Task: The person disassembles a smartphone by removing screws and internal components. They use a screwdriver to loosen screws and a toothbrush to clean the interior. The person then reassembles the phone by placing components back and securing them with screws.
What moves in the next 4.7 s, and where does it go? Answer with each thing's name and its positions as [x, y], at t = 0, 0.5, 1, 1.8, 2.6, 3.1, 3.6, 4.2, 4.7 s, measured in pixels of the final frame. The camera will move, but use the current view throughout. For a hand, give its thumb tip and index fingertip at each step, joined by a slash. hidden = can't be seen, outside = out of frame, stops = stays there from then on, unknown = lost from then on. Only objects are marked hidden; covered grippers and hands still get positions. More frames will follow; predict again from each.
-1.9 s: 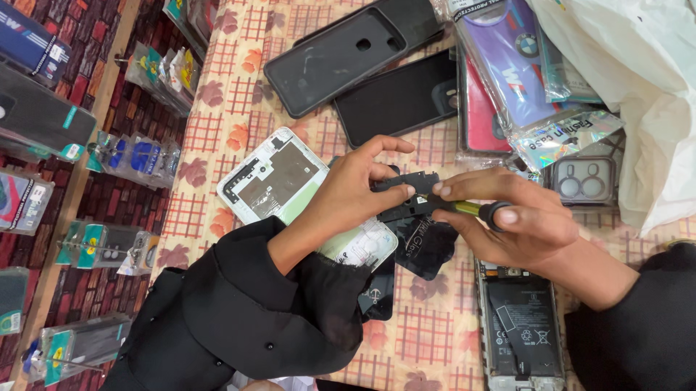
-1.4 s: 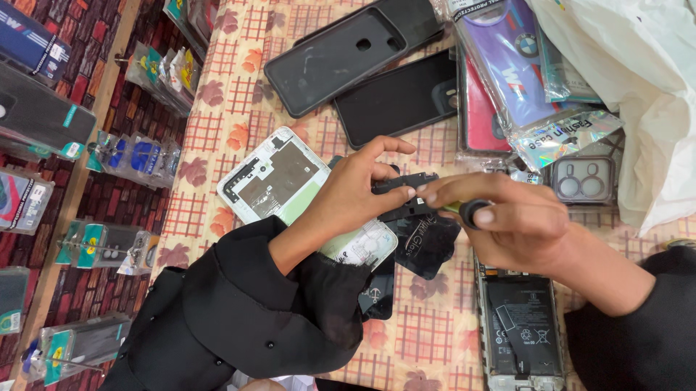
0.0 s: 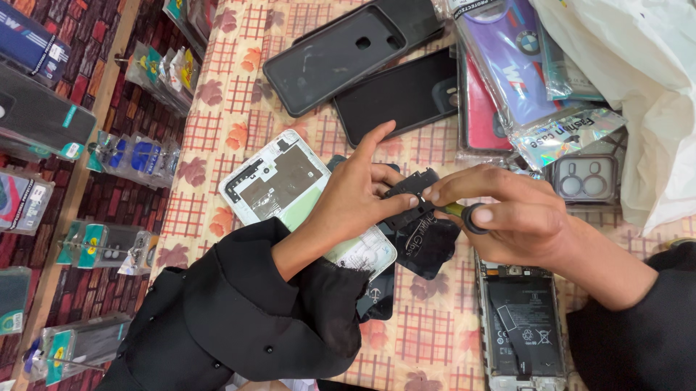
green and black screwdriver: [455, 210] [457, 204] [443, 214] [445, 199] [461, 200] [546, 157] [512, 156] [473, 180] [474, 181]
small black plastic board cover: [413, 192] [408, 192] [395, 196] [412, 194] [403, 191] [431, 215] [429, 207] [423, 204] [421, 202]
left hand: [413, 202]/[391, 122] [412, 205]/[401, 140] [414, 203]/[401, 144] [415, 205]/[404, 151] [416, 196]/[398, 149] [427, 222]/[439, 186] [408, 229]/[407, 230] stops
right hand: [441, 215]/[475, 207] [449, 217]/[477, 205] [445, 226]/[468, 219] [436, 224]/[458, 201] [449, 216]/[481, 195] [493, 185]/[616, 132] [479, 183]/[561, 113] [448, 203]/[504, 162] [450, 204]/[506, 163]

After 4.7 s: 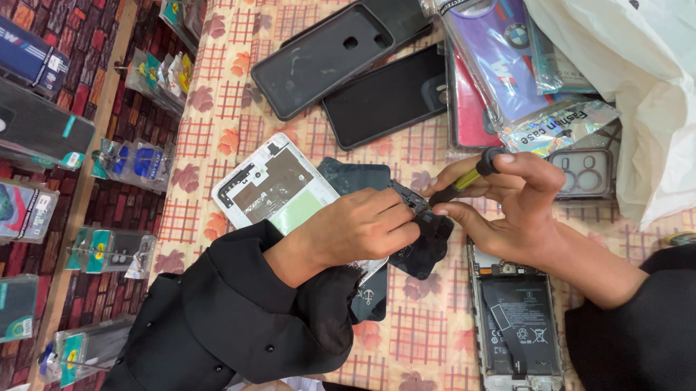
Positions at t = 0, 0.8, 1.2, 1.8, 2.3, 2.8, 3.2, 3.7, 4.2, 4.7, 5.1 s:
green and black screwdriver: [463, 181] [465, 183] [467, 172] [492, 162] [546, 219] [508, 236] [502, 245] [499, 244] [469, 240] [464, 238] [488, 245]
small black plastic board cover: [413, 203] [414, 203] [418, 205] [426, 204] [420, 191] [425, 195] [425, 197] [425, 197] [421, 198] stops
left hand: [403, 228]/[400, 232] [403, 227]/[402, 232] [403, 227]/[400, 232] [406, 224]/[405, 221] [410, 203]/[392, 192] [416, 209]/[401, 198] [415, 209]/[402, 199] [416, 209]/[401, 198] [415, 209]/[401, 198] [412, 205]/[392, 172] [415, 203]/[400, 170]
right hand: [442, 205]/[493, 163] [444, 206]/[493, 165] [448, 198]/[491, 147] [466, 185]/[518, 132] [484, 220]/[497, 182] [564, 255]/[463, 232] [552, 267]/[461, 237] [543, 262]/[459, 232] [446, 254]/[498, 259] [441, 247]/[474, 243] [462, 247]/[500, 257]

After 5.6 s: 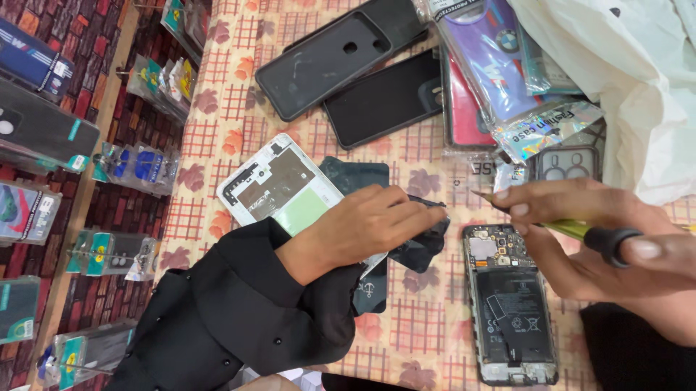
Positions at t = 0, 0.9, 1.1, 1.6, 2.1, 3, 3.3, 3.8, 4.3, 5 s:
green and black screwdriver: [565, 227] [603, 236] [602, 205] [568, 207] [589, 209] [463, 220] [462, 222] [477, 225] [461, 195] hidden
small black plastic board cover: [428, 206] [406, 178] [397, 170] [406, 179] [405, 182] [409, 183] [412, 186] [410, 186] [409, 186] [420, 191]
left hand: [410, 222]/[440, 206] [403, 187]/[394, 176] [397, 177]/[385, 154] [406, 188]/[409, 165] [406, 193]/[406, 173] [410, 194]/[410, 167] [412, 199]/[412, 163] [410, 197]/[409, 163] [405, 190]/[406, 155] [414, 202]/[409, 157]
right hand: [531, 226]/[562, 211] [569, 246]/[674, 207] [569, 228]/[662, 182] [550, 229]/[619, 175] [549, 224]/[646, 184] [438, 215]/[496, 222] [441, 217]/[485, 230] [455, 223]/[491, 243] [468, 200]/[451, 178] [433, 209]/[431, 184]

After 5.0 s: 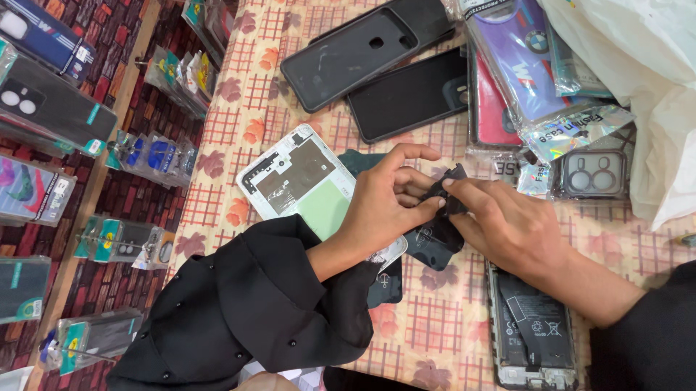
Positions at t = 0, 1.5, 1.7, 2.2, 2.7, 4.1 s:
green and black screwdriver: hidden [601, 175] [610, 181] [614, 220] [676, 339] [614, 327]
small black plastic board cover: [444, 191] [448, 182] [444, 172] [423, 144] [423, 161] [423, 161]
left hand: [440, 202]/[437, 156] [440, 194]/[447, 174] [433, 187]/[443, 167] [440, 191]/[447, 174] [510, 311]/[519, 257] [506, 310]/[524, 240]
right hand: [458, 210]/[460, 184] [575, 188]/[649, 136] [581, 204]/[665, 155] [573, 245]/[666, 175] [574, 297]/[591, 302] [547, 308]/[559, 297]

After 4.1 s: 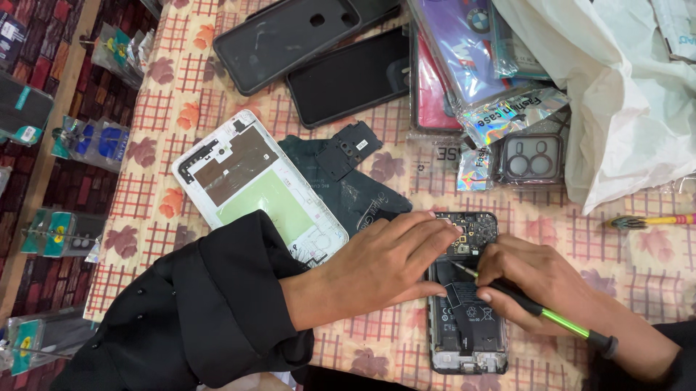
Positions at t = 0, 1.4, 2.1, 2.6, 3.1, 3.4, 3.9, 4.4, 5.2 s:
green and black screwdriver: [541, 312] [515, 272] [624, 247] [532, 257] [524, 254] [523, 243] [534, 238] [556, 261] [638, 254]
phone motherboard: [470, 234] [458, 237] [529, 229] hidden hidden hidden hidden [547, 253] [551, 241]
white plastic bag: [604, 85] [604, 85] [604, 85] [604, 85] [604, 85] [604, 85] [604, 85] [604, 85] [667, 48]
left hand: [438, 300]/[452, 229] [429, 294]/[449, 256] [427, 292]/[454, 237] [425, 291]/[449, 262] [430, 278]/[436, 268] [424, 277]/[436, 265] [418, 283]/[451, 267] [425, 292]/[435, 269] [421, 290]/[433, 270]
right hand: [481, 294]/[491, 284] [483, 258]/[485, 244] [558, 227]/[592, 200] [507, 231]/[522, 224] [499, 236]/[510, 223] [496, 226]/[518, 220] [509, 216]/[524, 204] [547, 239]/[531, 214] outside

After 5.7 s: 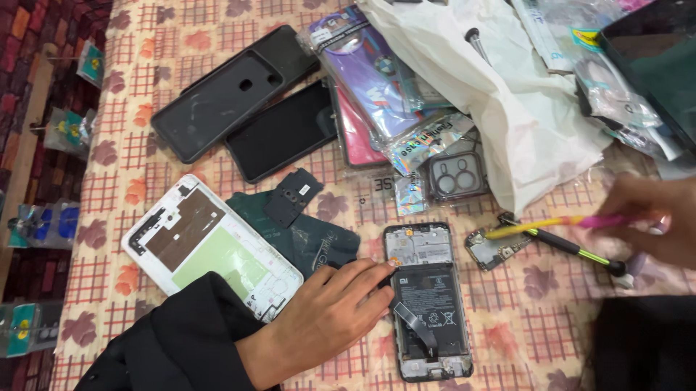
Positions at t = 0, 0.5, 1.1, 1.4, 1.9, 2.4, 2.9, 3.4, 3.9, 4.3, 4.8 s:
yellow and pink toothbrush: [582, 222] [459, 233] [465, 248] [468, 249] [473, 254] [477, 257] [470, 241] [477, 236] [502, 225] [495, 225] [509, 235]
left hand: [379, 310]/[385, 290] [364, 303]/[370, 293] [364, 297]/[367, 291] [367, 296]/[369, 288] [380, 314]/[402, 293] [374, 316]/[401, 291] [376, 318]/[401, 292] [384, 318]/[399, 292] [408, 352]/[399, 294] [406, 352]/[397, 297] [403, 356]/[395, 302]
right hand: [582, 231]/[579, 216] [488, 252]/[476, 234] [490, 251]/[482, 238] [493, 261]/[483, 246] [494, 264]/[488, 250] [505, 259]/[501, 248] [502, 255]/[496, 243] [504, 244]/[496, 230] [513, 239]/[496, 215] [522, 235]/[512, 224] [532, 248]/[517, 242]

